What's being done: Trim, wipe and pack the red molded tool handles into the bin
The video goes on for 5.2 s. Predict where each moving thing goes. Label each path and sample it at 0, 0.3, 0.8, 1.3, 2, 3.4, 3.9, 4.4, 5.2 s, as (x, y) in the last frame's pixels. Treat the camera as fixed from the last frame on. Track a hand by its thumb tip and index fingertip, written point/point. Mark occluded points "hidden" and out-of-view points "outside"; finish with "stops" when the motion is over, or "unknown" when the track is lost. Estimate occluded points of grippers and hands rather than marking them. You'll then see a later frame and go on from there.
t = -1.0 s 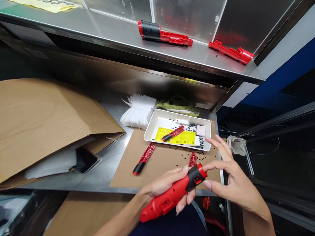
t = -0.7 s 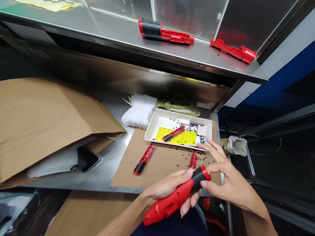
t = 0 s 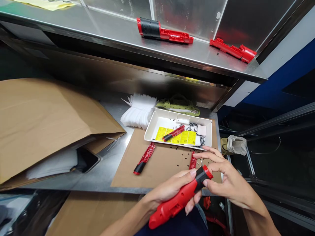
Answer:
red molded tool handle with black grip: (181, 197) (181, 197) (182, 195) (179, 191) (180, 194) (171, 176) (159, 163) (151, 160) (147, 164)
red molded tool handle with black grip: (192, 162) (192, 162) (192, 162) (192, 162) (192, 162) (192, 162) (192, 162) (189, 169) (177, 167)
left hand: (198, 170)/(200, 186) (198, 169)/(201, 186) (198, 167)/(200, 184) (192, 166)/(200, 182) (194, 171)/(199, 185) (178, 156)/(193, 168) unknown
right hand: (202, 183)/(199, 184) (204, 182)/(198, 182) (205, 178)/(199, 179) (212, 172)/(208, 166) (194, 188)/(196, 186) (195, 166)/(193, 157) (164, 180)/(166, 179) (188, 176)/(194, 181) (197, 164)/(198, 165)

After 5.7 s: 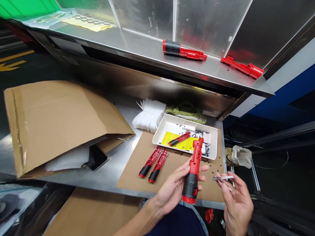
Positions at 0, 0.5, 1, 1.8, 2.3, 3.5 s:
red molded tool handle with black grip: (193, 170) (196, 177) (195, 179) (198, 181) (199, 182) (202, 182)
small metal nippers: (223, 179) (207, 207) (205, 211) (205, 212) hidden (211, 214)
left hand: (191, 165)/(199, 156) (195, 167)/(202, 156) (197, 170)/(203, 160) (201, 172)/(207, 163) (202, 172)/(208, 164) (206, 174)/(210, 165)
right hand: (222, 183)/(229, 173) (208, 217)/(217, 210) (206, 222)/(212, 217) (207, 221)/(211, 220) unknown

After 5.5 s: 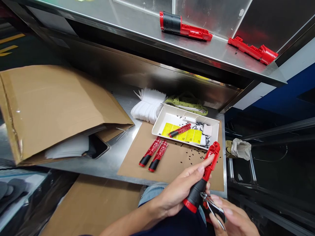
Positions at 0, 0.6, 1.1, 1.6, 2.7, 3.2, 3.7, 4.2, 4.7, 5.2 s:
red molded tool handle with black grip: (203, 177) (204, 178) (198, 170) (189, 152) (182, 190) (185, 189) (188, 192) (188, 189) (182, 187) (185, 190)
small metal nippers: (212, 206) (223, 189) (229, 180) (200, 158) stops
left hand: (206, 168)/(211, 157) (207, 167)/(213, 158) (199, 159)/(207, 150) (188, 150)/(190, 138) (192, 169)/(193, 193) (193, 167)/(192, 195) (197, 169)/(195, 195) (198, 168)/(196, 190) (189, 167)/(186, 195) (192, 171)/(195, 192)

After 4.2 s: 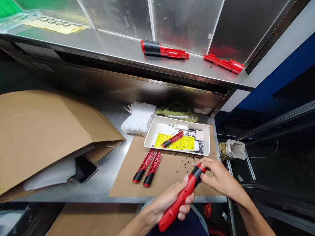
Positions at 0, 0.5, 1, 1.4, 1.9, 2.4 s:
red molded tool handle with black grip: (182, 197) (176, 196) (179, 199) (181, 199) (176, 195) (180, 186)
left hand: (190, 174)/(190, 197) (182, 175)/(181, 204) (184, 179)/(190, 199) (187, 178)/(187, 204) (183, 176)/(193, 195) (146, 178)/(155, 180)
right hand: (200, 177)/(200, 178) (198, 187)/(194, 179) (194, 191)/(200, 189) (198, 188)/(194, 187) (209, 177)/(202, 162) (186, 200)/(183, 190)

